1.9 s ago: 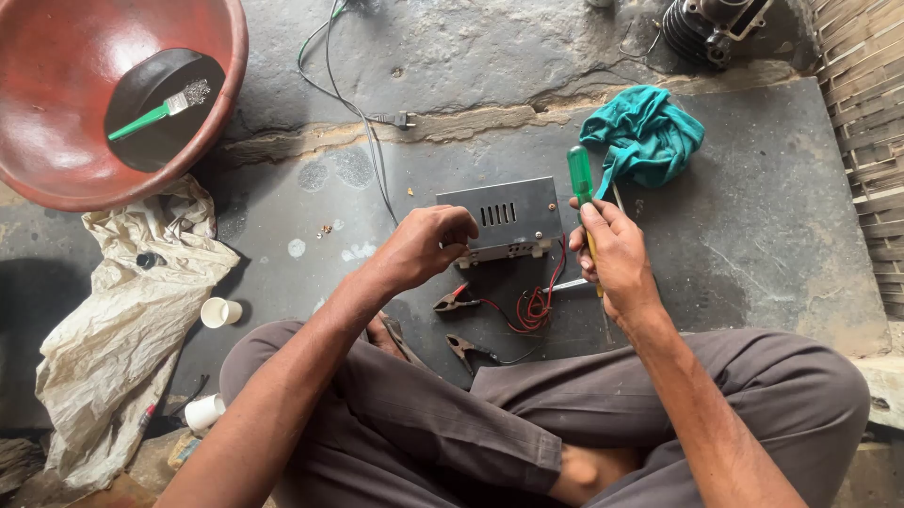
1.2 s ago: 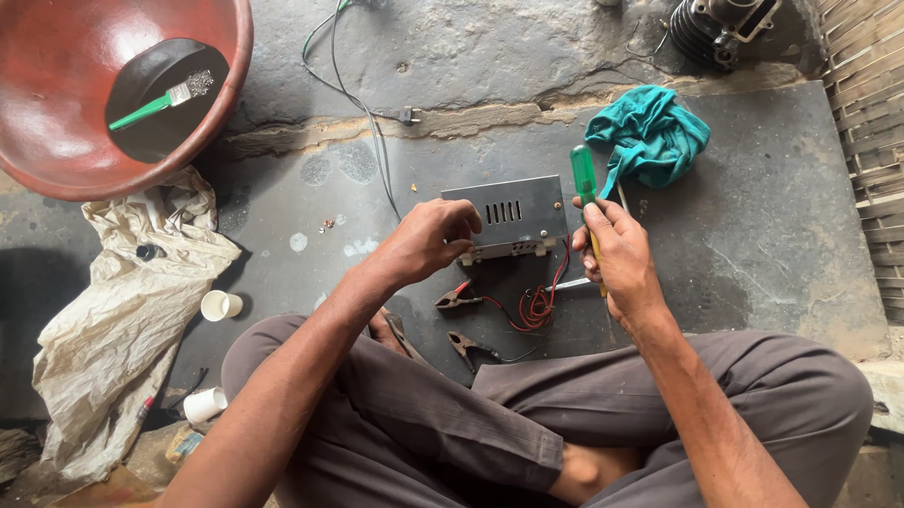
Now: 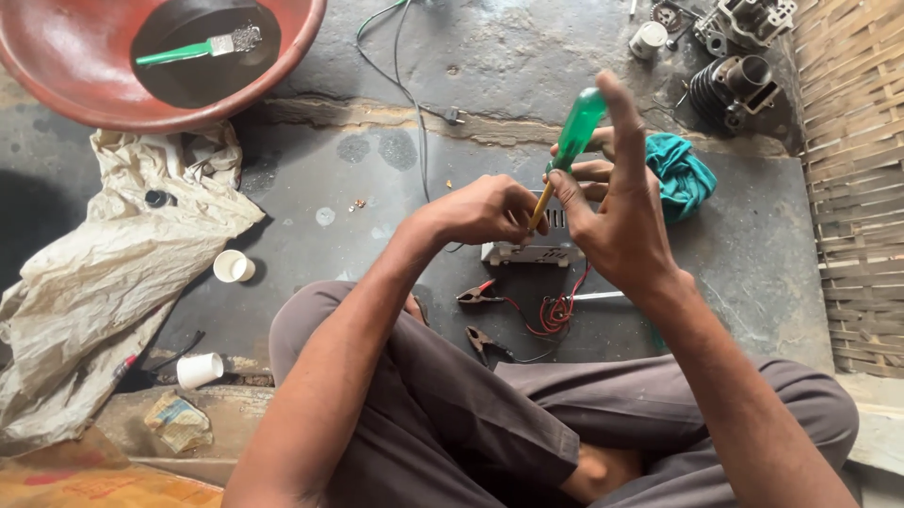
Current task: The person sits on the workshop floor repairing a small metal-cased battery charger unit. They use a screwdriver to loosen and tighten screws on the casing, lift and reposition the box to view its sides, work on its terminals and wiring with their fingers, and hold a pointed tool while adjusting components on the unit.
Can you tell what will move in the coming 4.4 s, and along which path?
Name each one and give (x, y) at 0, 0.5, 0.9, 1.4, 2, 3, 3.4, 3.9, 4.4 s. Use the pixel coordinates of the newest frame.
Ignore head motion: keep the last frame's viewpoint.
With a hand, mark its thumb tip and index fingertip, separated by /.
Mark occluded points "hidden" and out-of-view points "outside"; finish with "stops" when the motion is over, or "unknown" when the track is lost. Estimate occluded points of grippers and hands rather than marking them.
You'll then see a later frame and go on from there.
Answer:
green-handled screwdriver with yellow shaft: (557, 172) (541, 178) (539, 178) (533, 178) (531, 181) (528, 204) (540, 195) (557, 184) (556, 177)
right hand: (552, 180)/(610, 80) (547, 178)/(570, 100) (551, 181)/(558, 101) (540, 184)/(536, 98) (538, 187)/(529, 106) (536, 209)/(498, 166) (525, 194)/(524, 139) (558, 183)/(544, 140) (565, 162)/(547, 135)

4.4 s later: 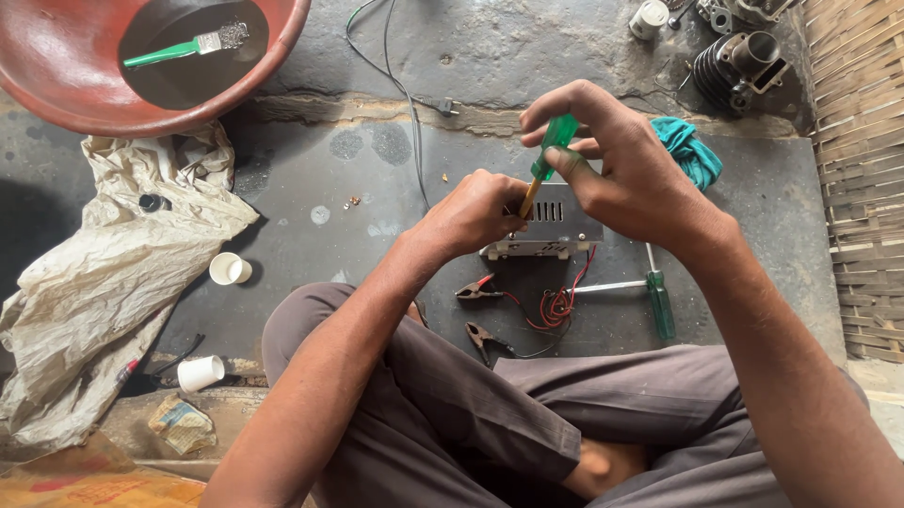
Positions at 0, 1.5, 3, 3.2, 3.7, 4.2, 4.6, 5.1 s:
grey metal battery charger: (542, 222) (539, 225) (468, 207) (463, 214) (475, 215) stops
green-handled screwdriver with yellow shaft: (542, 169) (538, 203) (532, 203) (554, 221) (559, 221) (555, 215) (553, 216) (545, 216)
left hand: (524, 228)/(523, 217) (498, 248)/(523, 179) (492, 260)/(514, 196) (491, 262)/(512, 205) (496, 261)/(521, 203) stops
right hand: (551, 153)/(531, 125) (574, 110)/(568, 178) (567, 194)/(545, 181) (631, 195)/(580, 207) (594, 213)/(606, 215) (571, 213)/(588, 198) (566, 215)/(591, 194) (599, 217)/(577, 189)

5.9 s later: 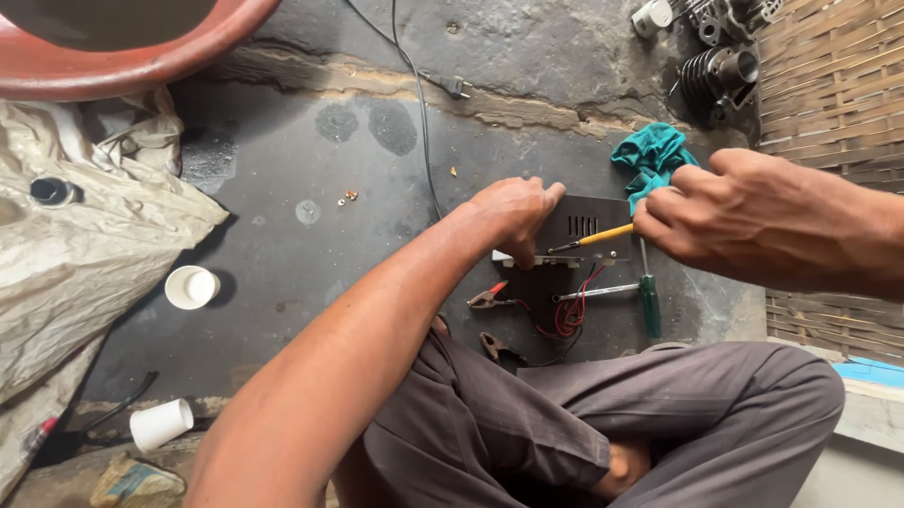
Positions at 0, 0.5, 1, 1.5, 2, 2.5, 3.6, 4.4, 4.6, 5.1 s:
green-handled screwdriver with yellow shaft: (627, 229) (635, 232) (632, 229) (638, 237) (618, 235) (603, 240) (646, 239) stops
right hand: (682, 237)/(663, 203) (659, 245)/(702, 225) (670, 232)/(688, 215) (664, 252)/(673, 234) (683, 244)/(639, 217) (664, 254)/(643, 211) (697, 245)/(643, 223) (683, 255)/(654, 223) (673, 256)/(657, 221) (660, 252)/(690, 248)

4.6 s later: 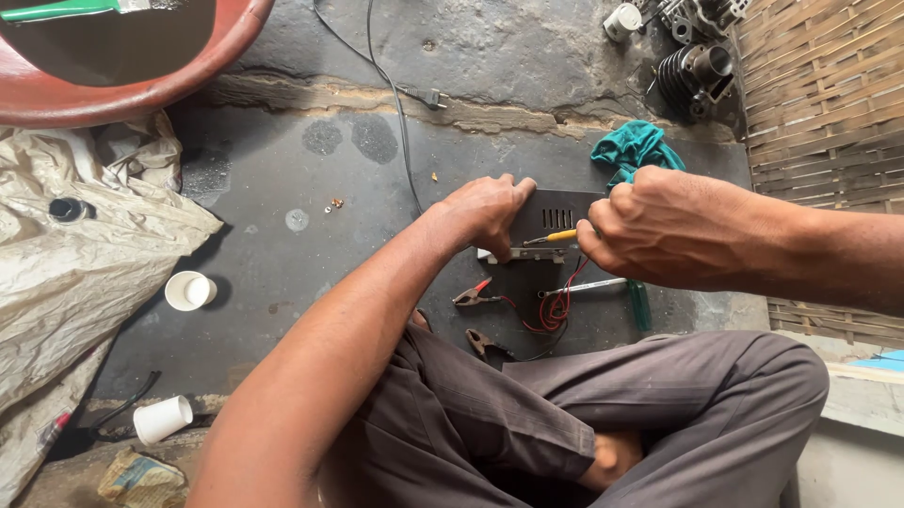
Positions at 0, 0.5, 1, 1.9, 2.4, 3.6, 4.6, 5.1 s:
grey metal battery charger: (547, 223) (544, 224) (539, 230) (526, 214) (576, 183) (554, 211) (535, 200) (513, 218)
green-handled screwdriver with yellow shaft: (573, 234) (587, 235) (579, 231) (569, 228) (556, 253) stops
left hand: (499, 262)/(523, 194) (497, 258)/(521, 196) (494, 262)/(518, 197) (523, 249)/(543, 172) (586, 222)/(575, 143) (543, 191)/(490, 151) (507, 149)/(496, 174) (467, 152)/(491, 188)
right hand: (616, 248)/(600, 216) (609, 245)/(638, 240) (607, 226)/(645, 231) (559, 254)/(579, 239) (598, 211)/(591, 181) (558, 256)/(602, 186) (571, 262)/(595, 191) (542, 258)/(554, 208)

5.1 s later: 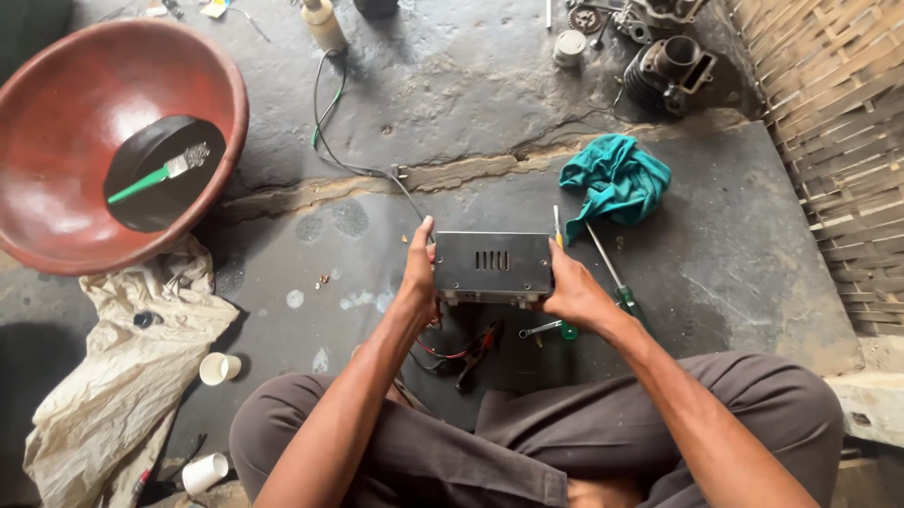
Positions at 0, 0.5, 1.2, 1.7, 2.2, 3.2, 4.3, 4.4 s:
grey metal battery charger: (492, 265) (497, 274) (490, 291) (491, 295) (489, 293) stops
small metal screw: hidden hidden hidden (322, 297) (340, 275) (435, 283) stops
left hand: (429, 220)/(470, 242) (436, 239)/(459, 257) (324, 252)/(326, 240) (322, 301)/(317, 290) (340, 281)/(335, 270) (432, 292)/(432, 287) (432, 292)/(438, 284) (432, 292)/(441, 285)
right hand: (529, 298)/(534, 245) (542, 302)/(545, 239) (523, 329)/(525, 243) (521, 327)/(522, 256) (515, 326)/(518, 254) stops

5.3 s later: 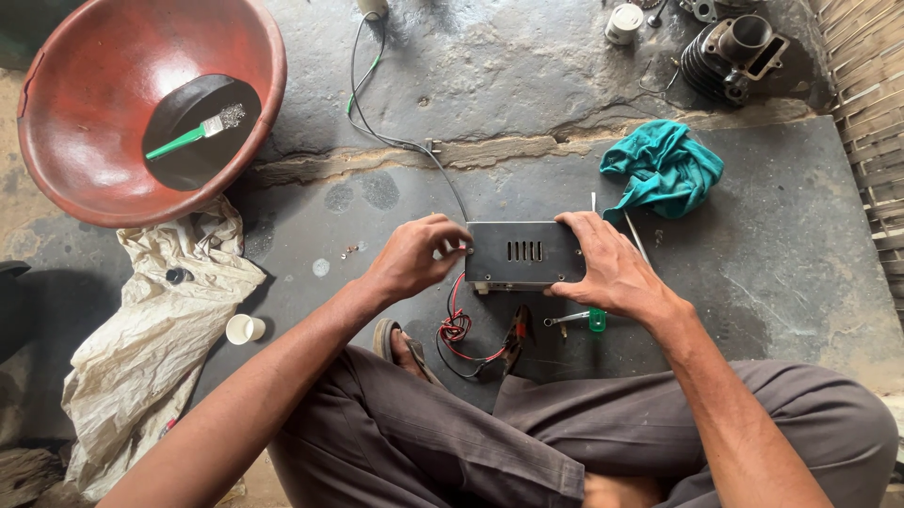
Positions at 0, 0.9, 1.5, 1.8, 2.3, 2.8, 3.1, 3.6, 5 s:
small metal screw: hidden hidden hidden hidden hidden (341, 256) (341, 256) (358, 248) (598, 209)
left hand: (461, 251)/(471, 247) (474, 253)/(465, 251) (475, 255)/(467, 251) (465, 255)/(468, 250) (480, 257)/(467, 246) (468, 257)/(467, 250) (475, 256)/(472, 247) (357, 257)/(360, 239) (588, 211)/(598, 210)
right hand: (551, 296)/(560, 218) (552, 294)/(560, 215) (557, 292)/(561, 217) (558, 293)/(560, 219) (558, 293)/(562, 217) (556, 291)/(563, 217) (559, 294)/(563, 219) (560, 297)/(568, 220) (603, 215)/(604, 205)

